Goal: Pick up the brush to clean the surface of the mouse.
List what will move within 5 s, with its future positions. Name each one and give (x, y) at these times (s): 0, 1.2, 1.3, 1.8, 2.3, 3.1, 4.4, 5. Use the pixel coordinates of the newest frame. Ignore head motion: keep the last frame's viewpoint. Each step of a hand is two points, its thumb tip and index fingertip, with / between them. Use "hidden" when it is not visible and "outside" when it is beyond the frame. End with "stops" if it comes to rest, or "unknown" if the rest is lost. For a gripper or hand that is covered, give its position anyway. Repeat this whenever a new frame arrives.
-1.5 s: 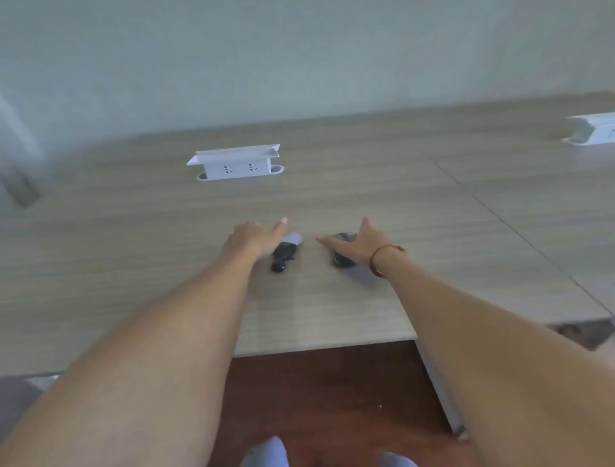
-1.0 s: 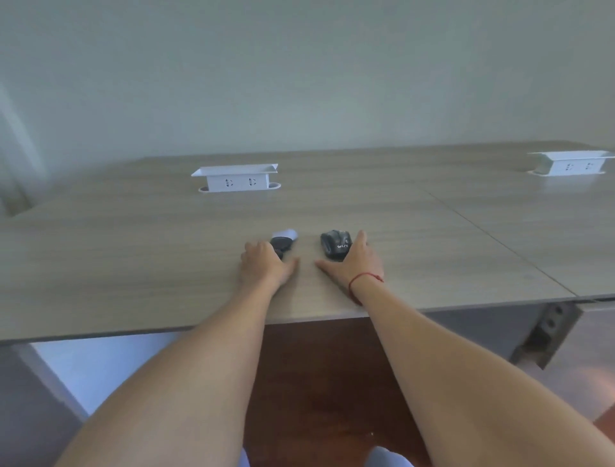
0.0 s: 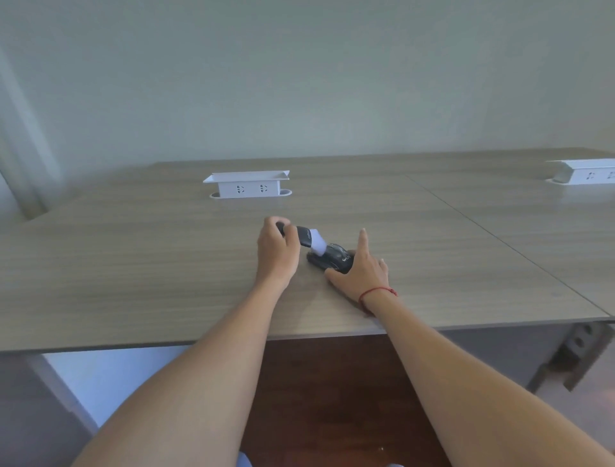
black brush with pale bristles: (304, 236) (329, 244) (313, 243) (306, 244) (296, 246) (295, 240) (342, 243) (288, 244)
left hand: (286, 226)/(290, 224) (316, 223)/(310, 230) (299, 223)/(295, 231) (298, 222)/(294, 227) (283, 228)/(278, 235) (278, 225)/(273, 233) (337, 223)/(330, 227) (275, 229)/(270, 235)
right hand: (327, 269)/(366, 228) (322, 271)/(340, 267) (325, 272)/(342, 267) (324, 270)/(340, 268) (326, 269)/(340, 268) (326, 268)/(339, 266) (323, 270)/(365, 235) (325, 269)/(339, 261)

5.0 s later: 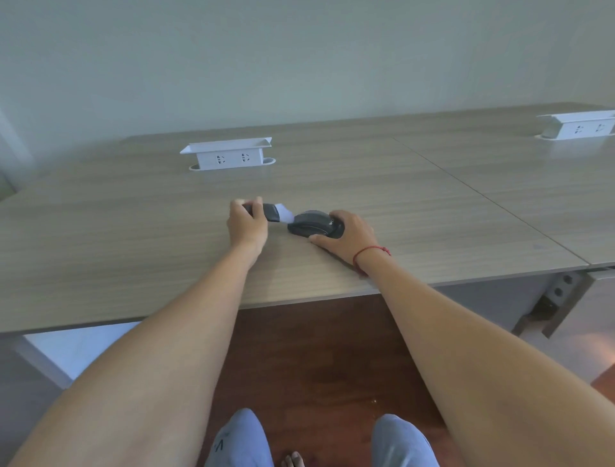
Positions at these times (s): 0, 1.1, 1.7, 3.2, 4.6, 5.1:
black brush with pale bristles: (271, 212) (280, 211) (281, 201) (293, 195) (284, 200) (308, 203)
left hand: (256, 196)/(252, 204) (263, 196)/(264, 205) (266, 189)/(268, 202) (282, 172)/(280, 183) (271, 182)/(269, 197) (296, 183)/(292, 194)
right hand: (311, 235)/(325, 227) (312, 224)/(327, 219) (309, 226)/(316, 209) (314, 223)/(326, 219) stops

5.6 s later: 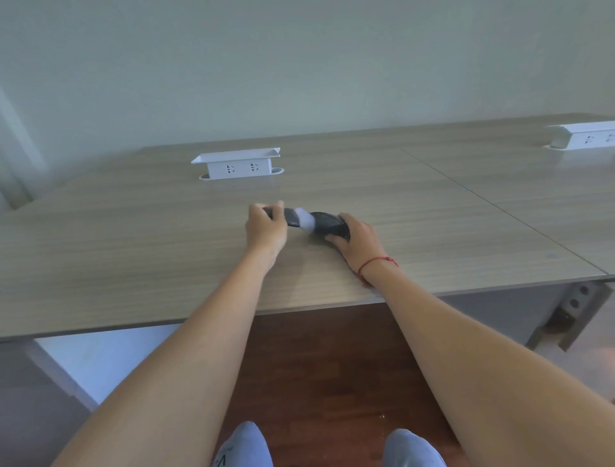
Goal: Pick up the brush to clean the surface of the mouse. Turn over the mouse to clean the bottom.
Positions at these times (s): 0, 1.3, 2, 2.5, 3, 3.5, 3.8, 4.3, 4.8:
black brush with pale bristles: (291, 217) (279, 222) (275, 224) (306, 226) (279, 233) (295, 220) (306, 224) (298, 218) (282, 226)
black computer mouse: (328, 225) (324, 225) (322, 233) (325, 237) (324, 234) (322, 237) stops
left hand: (280, 201)/(277, 212) (265, 208)/(266, 220) (259, 213)/(259, 222) (295, 212)/(294, 221) (269, 218)/(269, 226) (286, 204)/(282, 214) (295, 212)/(290, 220) (289, 206)/(287, 214) (273, 213)/(270, 220)
right hand: (327, 236)/(334, 224) (327, 235)/(333, 222) (315, 246)/(327, 223) (324, 248)/(331, 230) (322, 244)/(328, 227) (304, 251)/(338, 218) (308, 251)/(335, 218) (311, 251)/(334, 214) (315, 225)/(336, 217)

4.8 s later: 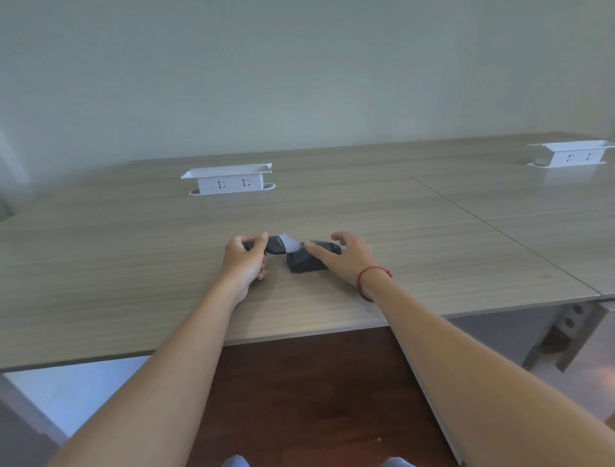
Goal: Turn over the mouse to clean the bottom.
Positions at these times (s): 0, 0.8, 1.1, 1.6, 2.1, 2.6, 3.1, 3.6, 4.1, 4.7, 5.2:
black brush with pale bristles: (275, 246) (287, 245) (291, 253) (292, 253) (297, 251) (273, 234) (274, 241) (281, 241) (270, 252) (273, 266) (280, 252)
black computer mouse: (312, 258) (323, 264) (327, 263) (328, 263) (330, 262) (321, 263) stops
left hand: (266, 232)/(262, 239) (280, 235)/(283, 244) (286, 241)/(280, 252) (286, 242)/(282, 252) (293, 238)/(291, 242) (265, 218)/(265, 229) (268, 225)/(268, 237) (274, 230)/(270, 246) (263, 242)/(263, 254) (270, 256)/(266, 264) (273, 241)/(273, 252)
right hand: (309, 245)/(330, 236) (323, 238)/(327, 232) (327, 241)/(325, 231) (326, 240)/(330, 241) (327, 238)/(321, 244) (324, 238)/(317, 243) (317, 241)/(313, 245) (314, 244)/(312, 253) (309, 274)/(315, 247) (304, 251)/(318, 240) (308, 255)/(322, 235)

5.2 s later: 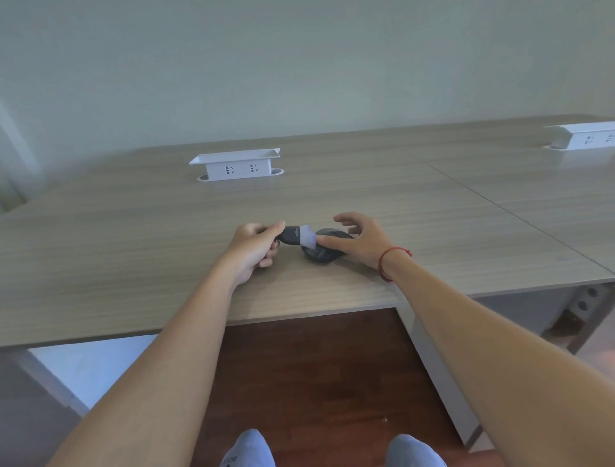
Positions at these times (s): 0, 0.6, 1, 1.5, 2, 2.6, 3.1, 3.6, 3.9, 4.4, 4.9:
black brush with pale bristles: (290, 235) (283, 225) (286, 224) (294, 227) (306, 224) (316, 224) (287, 224) (269, 225) (271, 231) stops
black computer mouse: (327, 246) (322, 247) (321, 247) (323, 247) (317, 245) (319, 247) (317, 244) (317, 245) (317, 245) (314, 239) (312, 233)
left hand: (283, 224)/(284, 235) (273, 214)/(274, 224) (278, 212)/(279, 223) (286, 219)/(284, 229) (297, 212)/(295, 224) (311, 209)/(309, 220) (282, 210)/(281, 220) (260, 210)/(256, 229) (257, 230)/(263, 243) (285, 242)/(264, 246) (278, 235)/(257, 244)
right hand: (319, 237)/(333, 218) (305, 257)/(330, 221) (307, 259)/(331, 215) (312, 258)/(340, 204) (311, 260)/(336, 211) (313, 260)/(338, 216) (309, 261)/(336, 216) (307, 261)/(334, 217) (307, 261)/(332, 216) (308, 250)/(330, 211) (303, 240)/(333, 212)

